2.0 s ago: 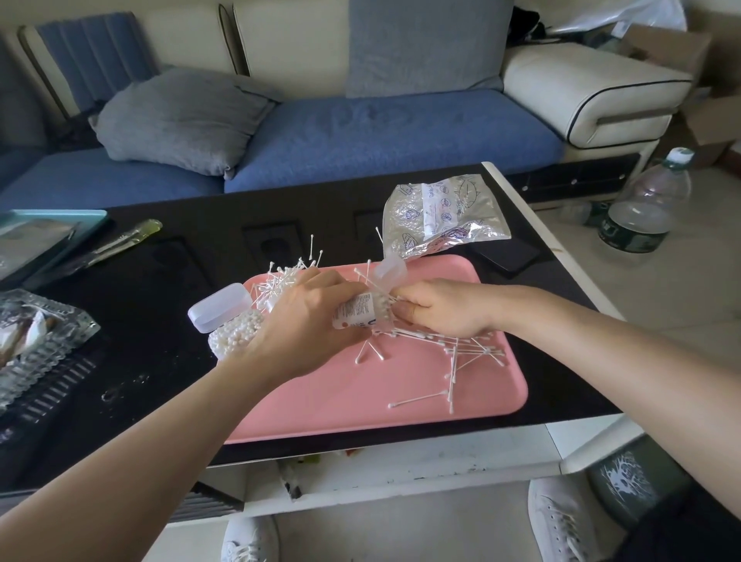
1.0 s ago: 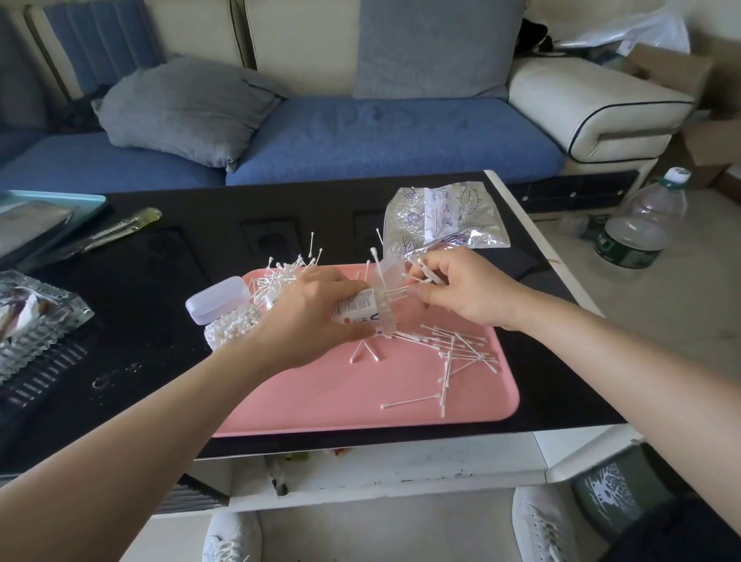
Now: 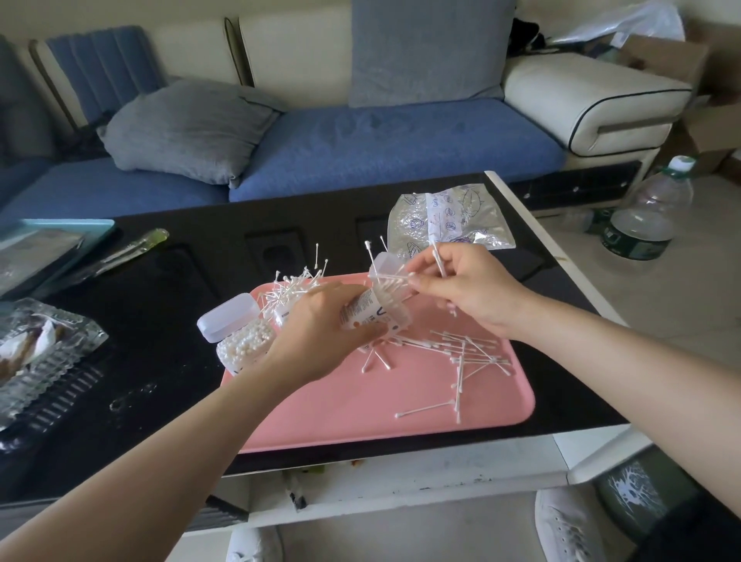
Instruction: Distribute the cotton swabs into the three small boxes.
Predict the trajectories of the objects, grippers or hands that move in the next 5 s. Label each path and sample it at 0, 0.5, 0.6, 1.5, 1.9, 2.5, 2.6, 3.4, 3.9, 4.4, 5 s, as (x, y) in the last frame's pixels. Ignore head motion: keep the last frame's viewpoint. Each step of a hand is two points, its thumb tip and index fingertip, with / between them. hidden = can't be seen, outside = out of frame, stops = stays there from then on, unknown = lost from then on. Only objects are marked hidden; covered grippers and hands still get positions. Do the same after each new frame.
small flip-lid swab box with colored dots: (376, 306) (383, 309) (381, 306) (383, 283) (395, 296) (400, 302) (401, 305) (401, 314) (391, 308) (378, 291) (397, 300)
small bunch of white cotton swabs: (441, 269) (435, 267) (443, 264) (455, 274) (446, 312) (444, 312) hidden hidden hidden (460, 279) (431, 244)
left hand: (387, 321)/(370, 310) (393, 330)/(389, 296) (391, 329)/(385, 297) (381, 312)/(367, 290) (393, 323)/(381, 301) (387, 280)/(385, 291) (384, 280)/(374, 290) (385, 294)/(375, 287) (385, 296)/(369, 283) (392, 318)/(370, 265) (419, 324)/(399, 277)
right hand: (411, 282)/(408, 276) (399, 279)/(397, 279) (410, 264)/(405, 271) (416, 283)/(418, 280) (393, 272)/(394, 302) (395, 278)/(388, 303) (397, 279)/(392, 301) (395, 282)/(400, 317) (391, 277)/(394, 310) (436, 233)/(417, 278) (424, 214)/(421, 244)

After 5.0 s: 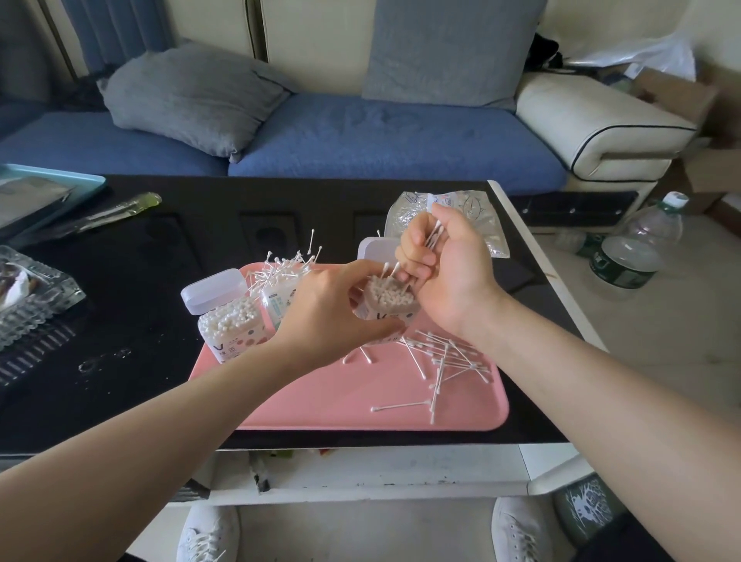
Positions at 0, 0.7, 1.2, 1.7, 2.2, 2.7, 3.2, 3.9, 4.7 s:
small flip-lid swab box with colored dots: (388, 295) (388, 292) (392, 289) (395, 304) (388, 289) (386, 288) (381, 286) (382, 284) (376, 286)
small bunch of white cotton swabs: (428, 243) (406, 251) (414, 261) (409, 263) (401, 267) hidden hidden hidden hidden
left hand: (407, 322)/(392, 272) (408, 312)/(390, 270) (412, 309)/(395, 268) (406, 309)/(397, 279) (397, 307)/(385, 260) (394, 290)/(386, 263) (383, 266)/(381, 265) (363, 266)/(383, 261) (370, 241)/(385, 261)
right hand: (426, 212)/(419, 242) (415, 228)/(399, 216) (423, 221)/(411, 212) (403, 234)/(382, 233) (387, 242)/(390, 263) (379, 262)/(369, 282) (425, 228)/(366, 265) (391, 258)/(369, 270) (376, 278)/(364, 280)

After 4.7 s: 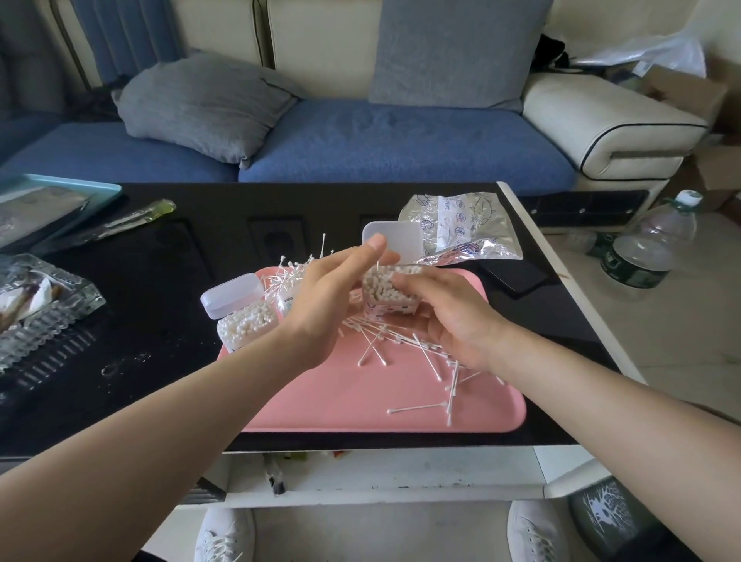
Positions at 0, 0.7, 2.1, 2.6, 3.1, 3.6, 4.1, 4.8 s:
small flip-lid swab box with colored dots: (391, 289) (396, 288) (389, 315) (313, 281) (217, 226) (234, 251) (265, 279) (272, 282)
small flip-lid swab box with teal label: (288, 290) (288, 290) (288, 290) (277, 296) (269, 301) (297, 302) (358, 313) (373, 316)
left hand: (386, 245)/(401, 264) (370, 270)/(391, 246) (391, 347)/(388, 286) (311, 294)/(300, 246) (219, 238)/(197, 198) (234, 267)/(219, 229) (255, 288)/(251, 259) (235, 236)/(242, 226)
right hand: (392, 280)/(380, 283) (403, 262)/(380, 276) (385, 298)/(374, 313) (357, 289)/(358, 302) (280, 342)/(294, 278) (326, 343)/(325, 268) (373, 348)/(373, 271) (373, 354)/(379, 276)

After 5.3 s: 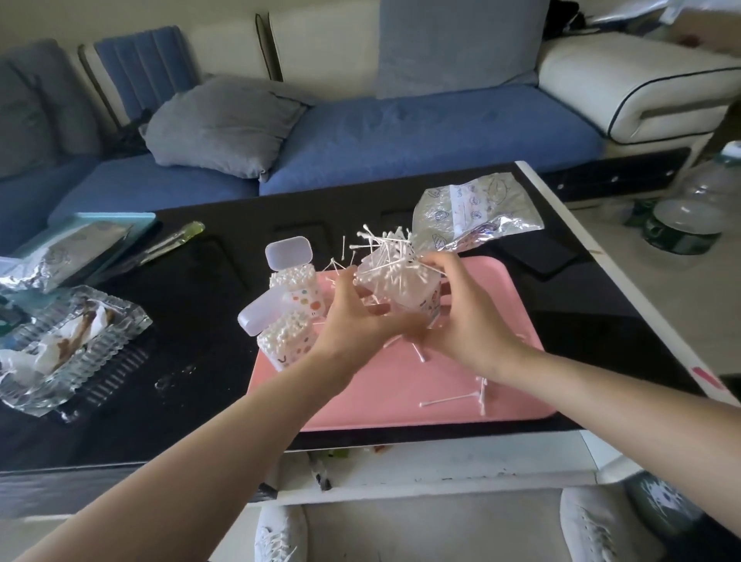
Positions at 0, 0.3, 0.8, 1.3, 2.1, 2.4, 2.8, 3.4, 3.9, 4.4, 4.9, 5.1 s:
small flip-lid swab box with teal label: (408, 287) (407, 292) (400, 296) (399, 292) (400, 301) (396, 302) (412, 281) (408, 291) (413, 300) (408, 300) (417, 297) (420, 303)
left hand: (425, 322)/(378, 283) (407, 332)/(386, 276) (394, 329)/(380, 281) (405, 320)/(387, 246) (399, 328)/(389, 300) (389, 329)/(382, 300) (430, 307)/(395, 265) (434, 269)/(406, 273) (401, 246)/(406, 272) (390, 277)/(398, 273) (396, 270)/(392, 278) (401, 276)/(398, 273)
right hand: (399, 337)/(419, 264) (409, 340)/(426, 264) (424, 310)/(421, 268) (440, 276)/(420, 249) (429, 287)/(404, 278) (446, 303)/(428, 253) (408, 320)/(416, 294) (413, 323)/(404, 303) (410, 331)/(413, 307) (411, 331)/(409, 297) (424, 326)/(423, 297) (427, 333)/(424, 303)

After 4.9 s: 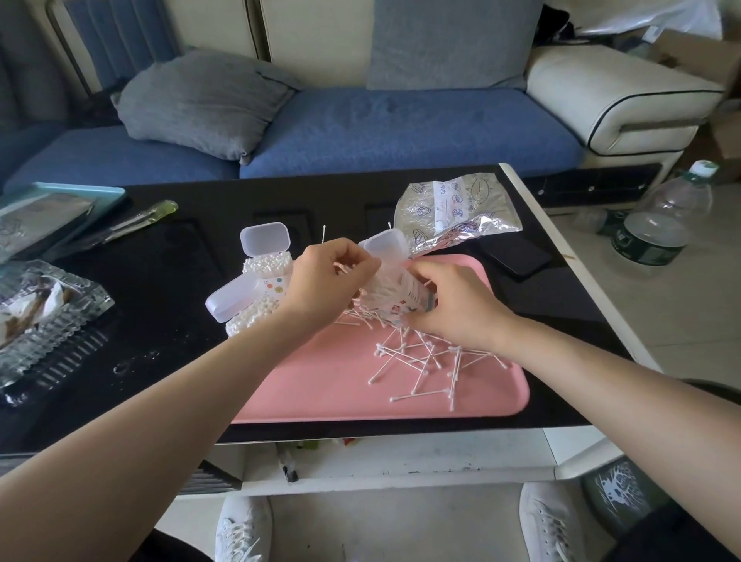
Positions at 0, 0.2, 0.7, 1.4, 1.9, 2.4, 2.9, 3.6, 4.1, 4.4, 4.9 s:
small flip-lid swab box with teal label: (394, 291) (396, 297) (399, 290) (404, 268) (411, 283) (410, 288) (403, 288) (408, 301) (407, 296) (408, 292) (403, 289)
left hand: (374, 262)/(370, 270) (379, 269)/(376, 265) (379, 276)/(368, 268) (384, 275)/(393, 240) (390, 273)/(398, 253) (394, 272)/(401, 261) (415, 318)/(410, 283) (391, 321)/(393, 305) (417, 312)/(406, 307) (426, 310)/(411, 302) (419, 298)/(404, 299)
right hand: (399, 321)/(400, 291) (402, 327)/(400, 298) (407, 321)/(399, 286) (410, 298)/(398, 256) (409, 320)/(412, 270) (409, 321)/(397, 271) (398, 322)/(393, 265) (402, 330)/(384, 275) (400, 339)/(384, 296) (395, 340)/(381, 275) (394, 326)/(380, 269)

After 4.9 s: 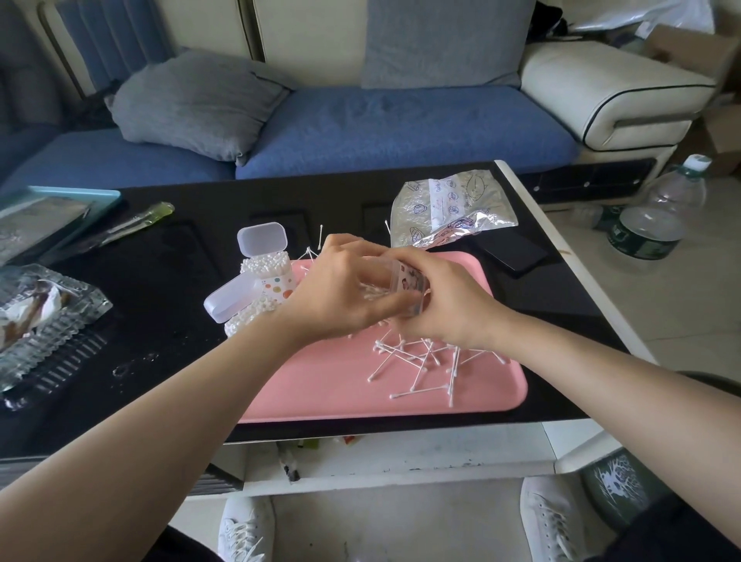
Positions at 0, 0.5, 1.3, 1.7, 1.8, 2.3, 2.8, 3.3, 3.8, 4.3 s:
small flip-lid swab box with teal label: (401, 286) (395, 274) (410, 262) (413, 252) (415, 252) (415, 257) (400, 287) (401, 288) (410, 257) (376, 257)
left hand: (416, 295)/(401, 296) (411, 286)/(389, 267) (377, 256)/(382, 246) (383, 257)/(371, 213) (412, 279)/(393, 221) (392, 286)/(394, 239) (396, 314)/(385, 293) (406, 332)/(398, 292) (396, 275)/(395, 238) (399, 276)/(368, 231)
right hand: (392, 323)/(377, 267) (380, 314)/(383, 259) (399, 297)/(401, 242) (395, 285)/(407, 234) (397, 284)/(409, 234) (403, 291)/(406, 234) (394, 322)/(380, 265) (396, 325)/(382, 266) (399, 295)/(405, 239) (386, 299)/(389, 240)

